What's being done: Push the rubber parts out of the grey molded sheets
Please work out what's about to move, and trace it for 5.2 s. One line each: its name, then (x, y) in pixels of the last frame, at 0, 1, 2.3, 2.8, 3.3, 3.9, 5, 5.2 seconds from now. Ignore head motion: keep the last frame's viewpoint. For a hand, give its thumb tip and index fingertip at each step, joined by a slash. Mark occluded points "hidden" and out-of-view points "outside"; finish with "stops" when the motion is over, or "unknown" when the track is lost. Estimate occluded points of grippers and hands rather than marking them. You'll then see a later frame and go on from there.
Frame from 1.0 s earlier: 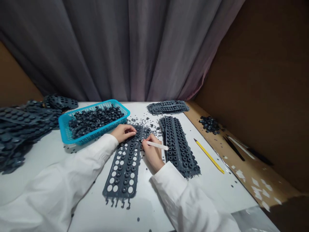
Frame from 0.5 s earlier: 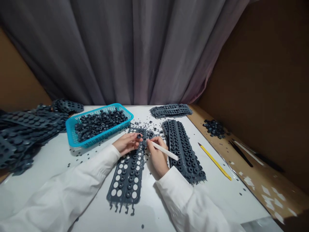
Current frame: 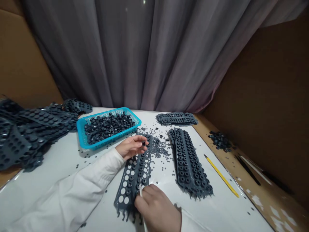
grey perforated molded rubber sheet: (136, 174) (137, 194) stops
white stick tool: (143, 209) (176, 165) (172, 166) stops
left hand: (143, 146)/(145, 140) (147, 161)/(150, 159) (147, 161)/(150, 159) (148, 157)/(148, 160) (148, 157)/(149, 158) (147, 159)/(149, 159) (149, 153)/(149, 153) (149, 154)/(149, 154)
right hand: (136, 206)/(138, 209) (163, 158)/(158, 161) (160, 159)/(156, 161) (160, 161)/(157, 166) (160, 160)/(155, 161) stops

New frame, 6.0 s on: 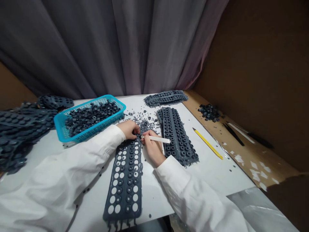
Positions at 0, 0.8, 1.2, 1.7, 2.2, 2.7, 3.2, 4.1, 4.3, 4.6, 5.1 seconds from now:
white stick tool: (157, 139) (153, 138) (153, 138) (156, 134) (155, 135) (155, 135) (155, 135) (154, 137) (156, 137) (156, 132) (155, 133)
left hand: (135, 136)/(139, 134) (137, 135)/(137, 135) (135, 134)/(136, 134) (136, 131)/(139, 130) (135, 131)/(139, 130) (137, 131)/(139, 131) (136, 132)/(139, 132) (132, 117)/(131, 114) (113, 108)/(109, 104) (132, 124)/(135, 124) (135, 127)/(140, 127)
right hand: (146, 134)/(142, 137) (145, 135)/(143, 140) (145, 135)/(142, 140) (146, 130)/(143, 132) (145, 131)/(141, 133) (146, 130)/(142, 134) (146, 130)/(142, 133) (145, 131)/(141, 133) (147, 130)/(142, 131) (148, 127)/(147, 129) (147, 127)/(145, 131)

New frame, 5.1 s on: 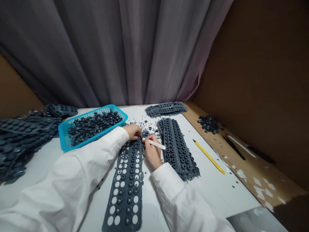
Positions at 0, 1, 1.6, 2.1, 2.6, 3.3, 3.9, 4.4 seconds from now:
grey perforated molded rubber sheet: (127, 180) (127, 180) (108, 164) (110, 184) (110, 187) (116, 188) (118, 183) (118, 183)
white stick tool: (155, 144) (157, 146) (148, 152) (142, 176) (135, 205) (132, 208) (132, 205) (131, 205)
left hand: (136, 137)/(141, 137) (136, 135)/(137, 135) (96, 127)/(99, 121) (110, 192)/(107, 195) (101, 196)/(107, 187) (106, 198)/(112, 189) (116, 190)/(115, 186) (113, 188)/(112, 184)
right hand: (148, 138)/(146, 141) (149, 136)/(147, 137) (140, 163)/(146, 150) unknown

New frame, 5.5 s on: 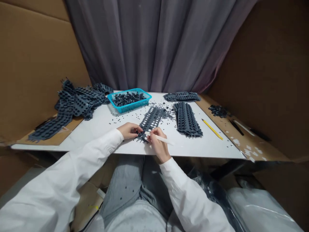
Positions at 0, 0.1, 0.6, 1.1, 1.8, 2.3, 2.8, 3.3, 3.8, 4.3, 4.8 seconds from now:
white stick tool: (161, 139) (161, 136) (159, 134) (156, 145) (153, 148) (152, 148) (153, 148) (153, 149) (153, 144) (166, 133) (161, 131)
right hand: (152, 133)/(151, 133) (153, 130)/(151, 126) (151, 130)/(146, 127) (148, 138)/(144, 139) (147, 140)/(142, 141) (146, 141)/(143, 143) (147, 140)/(143, 142) (148, 140)/(143, 143) (147, 138)/(143, 140) (151, 131)/(152, 133) (146, 130)/(147, 133)

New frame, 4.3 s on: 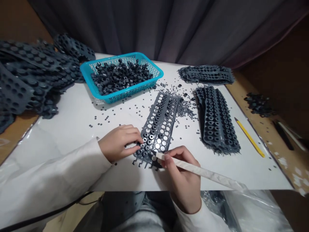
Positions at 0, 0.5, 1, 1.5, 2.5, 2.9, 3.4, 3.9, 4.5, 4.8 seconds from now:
white stick tool: (198, 170) (187, 163) (185, 166) (185, 165) (178, 178) (177, 179) (179, 179) (177, 176) (175, 174) (174, 175)
left hand: (140, 145)/(143, 145) (141, 146)/(147, 145) (142, 145)/(145, 147) (142, 141)/(143, 145) (140, 147)/(136, 146) (143, 145)/(138, 149) (143, 145)/(140, 151) (139, 142)/(136, 147) (143, 145)/(143, 143) (143, 143)/(141, 145)
right hand: (165, 155)/(166, 160) (155, 149)/(157, 158) (155, 151)/(157, 158) (157, 150)/(159, 158) (153, 151)/(153, 160) (153, 153)/(152, 160) (153, 150)/(152, 158) (153, 149)/(152, 157) (153, 150)/(154, 157) (155, 150)/(157, 157)

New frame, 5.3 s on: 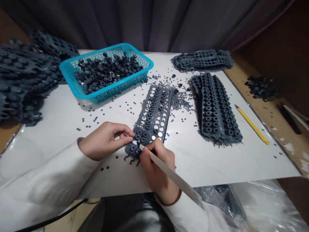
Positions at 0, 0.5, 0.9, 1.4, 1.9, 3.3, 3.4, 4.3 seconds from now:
white stick tool: (170, 174) (173, 174) (173, 174) (173, 174) (178, 172) (185, 171) (184, 167) (177, 168)
left hand: (133, 138)/(133, 139) (130, 135)/(131, 136) (130, 133)/(130, 134) (128, 131)/(128, 133) (128, 129)/(129, 129) (105, 102)/(101, 86) (122, 136)/(123, 128) (130, 152)/(132, 154)

